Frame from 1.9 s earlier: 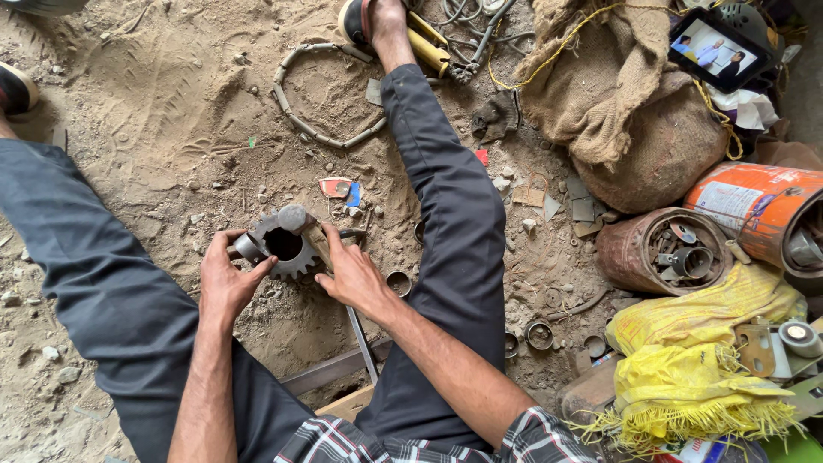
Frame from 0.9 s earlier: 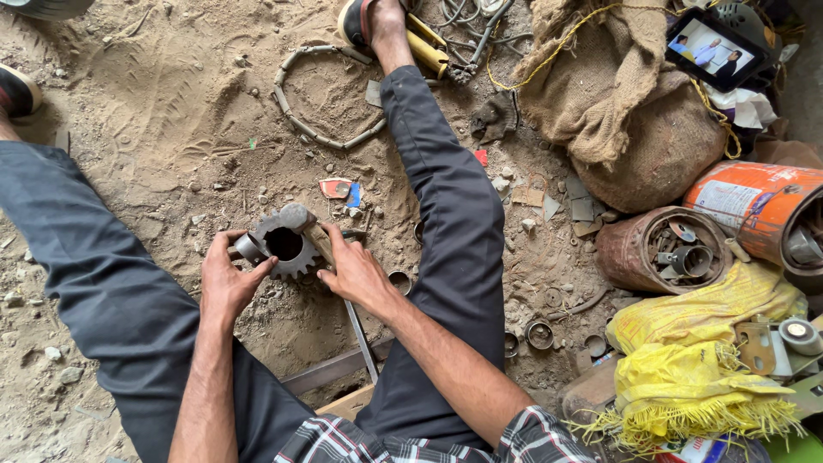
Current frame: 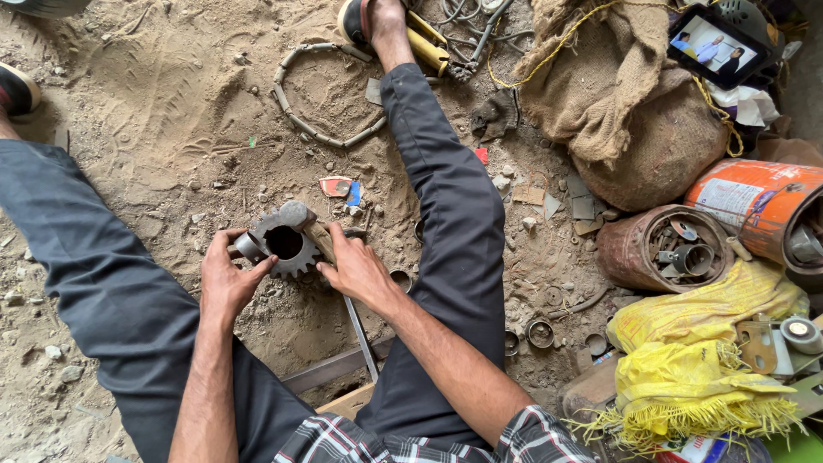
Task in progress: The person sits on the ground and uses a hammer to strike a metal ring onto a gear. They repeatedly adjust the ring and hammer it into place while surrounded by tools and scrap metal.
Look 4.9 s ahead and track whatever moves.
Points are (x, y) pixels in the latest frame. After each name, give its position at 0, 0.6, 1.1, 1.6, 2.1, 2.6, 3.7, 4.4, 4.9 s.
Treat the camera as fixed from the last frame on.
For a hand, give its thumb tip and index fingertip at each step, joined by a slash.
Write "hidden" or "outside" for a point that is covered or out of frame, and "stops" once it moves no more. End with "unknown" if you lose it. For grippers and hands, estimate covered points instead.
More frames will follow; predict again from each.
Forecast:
wooden-handled hammer: (320, 238) (320, 238) (321, 239) (322, 238) (321, 237) (322, 238) (326, 236) (327, 223) (315, 238)
wide steel ring: (247, 246) (247, 246) (248, 246) (248, 246) (248, 246) (249, 246) (250, 246) (246, 246) (216, 250)
left hand: (276, 261)/(244, 235) (276, 261)/(244, 235) (277, 261)/(244, 235) (277, 262)/(245, 235) (276, 261)/(244, 235) (276, 261)/(245, 235) (276, 261)/(245, 235) (276, 258)/(244, 233) (246, 248)/(204, 238)
right hand: (322, 263)/(332, 231) (323, 263)/(333, 233) (323, 263)/(334, 232) (323, 263)/(333, 231) (323, 263)/(333, 233) (323, 263)/(332, 232) (343, 252)/(341, 228) (337, 236)/(328, 209) (320, 235)/(309, 229)

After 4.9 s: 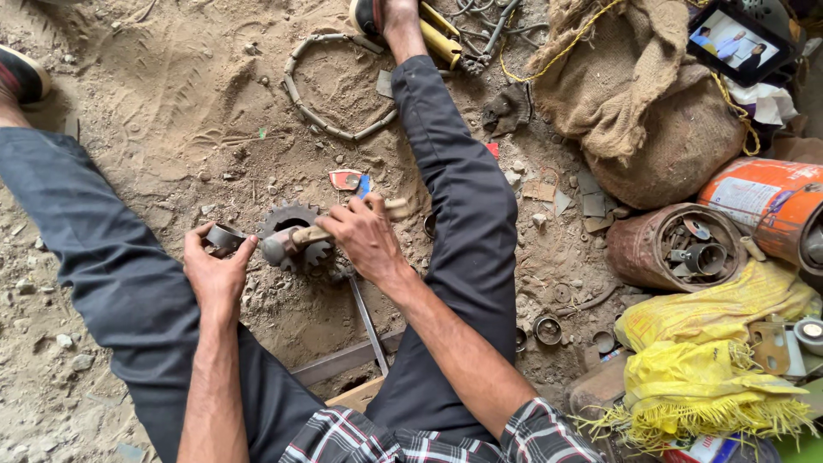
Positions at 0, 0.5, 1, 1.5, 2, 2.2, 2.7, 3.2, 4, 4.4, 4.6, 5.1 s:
right hand: (329, 226)/(318, 220) (307, 238)/(316, 229) (340, 256)/(362, 252) (333, 257)/(349, 238) (355, 245)/(357, 246) (356, 239)/(360, 244) (354, 239)/(366, 227) (367, 226)/(371, 223) (393, 230)/(388, 222) (389, 226)/(387, 228) (384, 226)/(385, 233) (395, 240)/(389, 237)

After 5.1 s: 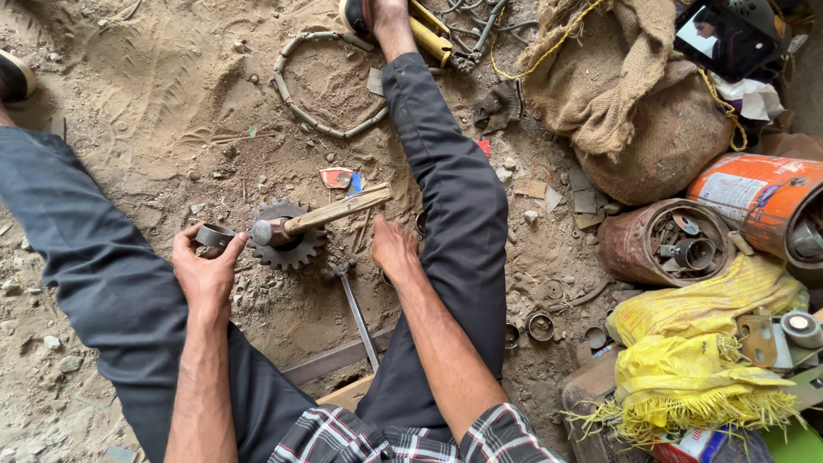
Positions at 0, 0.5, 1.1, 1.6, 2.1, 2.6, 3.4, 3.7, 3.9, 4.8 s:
right hand: (387, 238)/(381, 235) (389, 253)/(388, 243) (387, 249)/(388, 243) (392, 247)/(389, 251) (383, 221)/(377, 222) (377, 229)/(364, 221) (377, 229)/(369, 217) (377, 226)/(371, 216) stops

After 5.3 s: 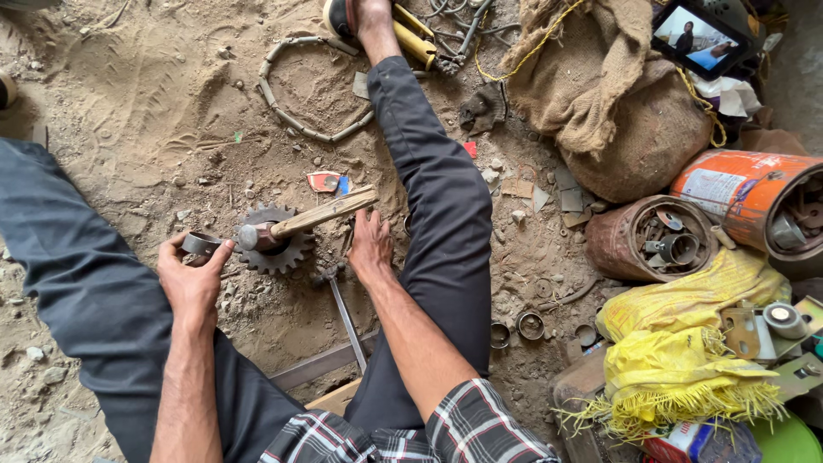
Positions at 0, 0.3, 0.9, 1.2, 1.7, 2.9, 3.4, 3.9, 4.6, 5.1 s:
right hand: (366, 246)/(362, 218) (348, 245)/(368, 214) (357, 235)/(365, 221) (361, 236)/(365, 223) (370, 239)/(369, 210) (376, 236)/(392, 193) (374, 225)/(392, 189) (364, 236)/(374, 222) stops

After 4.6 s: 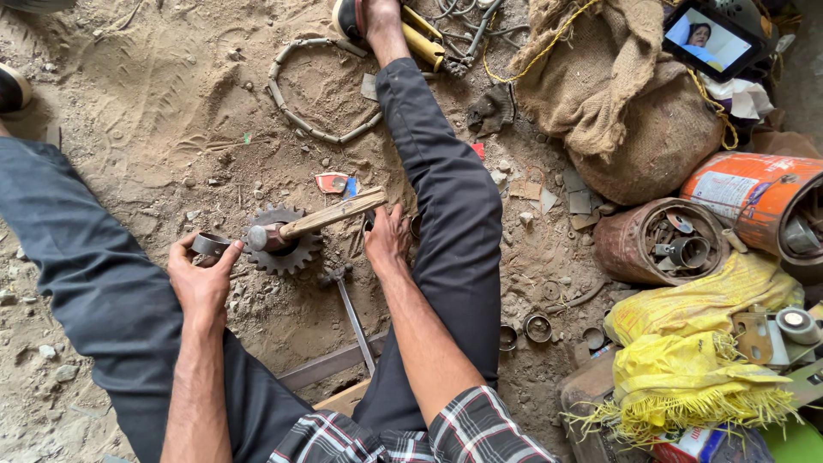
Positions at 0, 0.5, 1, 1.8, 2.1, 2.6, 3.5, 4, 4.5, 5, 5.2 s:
wooden-handled hammer: (318, 219) (318, 219) (318, 219) (318, 219) (318, 219) (307, 226) (311, 245) stops
wide steel ring: (211, 244) (211, 244) (210, 245) (209, 244) (206, 244) (187, 240) (187, 249) (209, 253) stops
left hand: (241, 244)/(200, 235) (240, 246)/(200, 235) (240, 245)/(200, 235) (238, 241)/(201, 237) (234, 239)/(198, 237) (199, 229)/(196, 237) (179, 250)/(185, 232) (190, 241)/(204, 243) stops
right hand: (370, 234)/(378, 218) (370, 238)/(379, 218) (373, 240)/(376, 219) (353, 251)/(355, 247) (343, 252)/(331, 246) (308, 250)/(307, 212) (312, 254)/(329, 243) (301, 259)/(324, 241) stops

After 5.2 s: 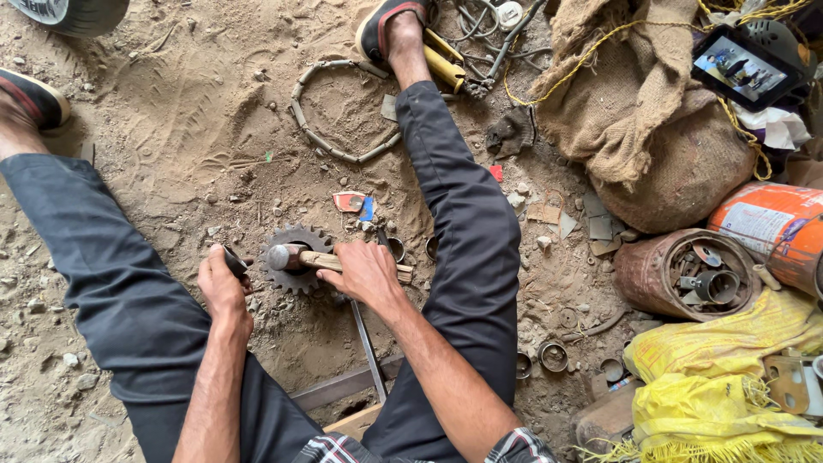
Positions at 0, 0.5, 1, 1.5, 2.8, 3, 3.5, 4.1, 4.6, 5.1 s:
wooden-handled hammer: (329, 261) (330, 261) (325, 261) (321, 245) (319, 248) (309, 251) (315, 249) (329, 240) (325, 247) (329, 247)
wide steel ring: (233, 262) (232, 262) (230, 266) (217, 252) (232, 242) (236, 243) (238, 240) (268, 253) (285, 244) hidden
left hand: (215, 248)/(229, 258) (214, 247)/(230, 259) (210, 249)/(227, 259) (214, 246)/(208, 236) (215, 252)/(219, 220) (218, 252)/(225, 214) (235, 249)/(229, 217) (281, 262)/(256, 231) (305, 253)/(278, 221) (313, 250)/(283, 218)
right hand: (319, 276)/(342, 259) (317, 275)/(342, 259) (314, 272)/(340, 260) (311, 256)/(332, 253) (309, 261)/(326, 254) (305, 264)/(329, 256) (306, 266)/(330, 271) (312, 256)/(331, 265) (312, 257)/(337, 259) (321, 260)/(344, 257)

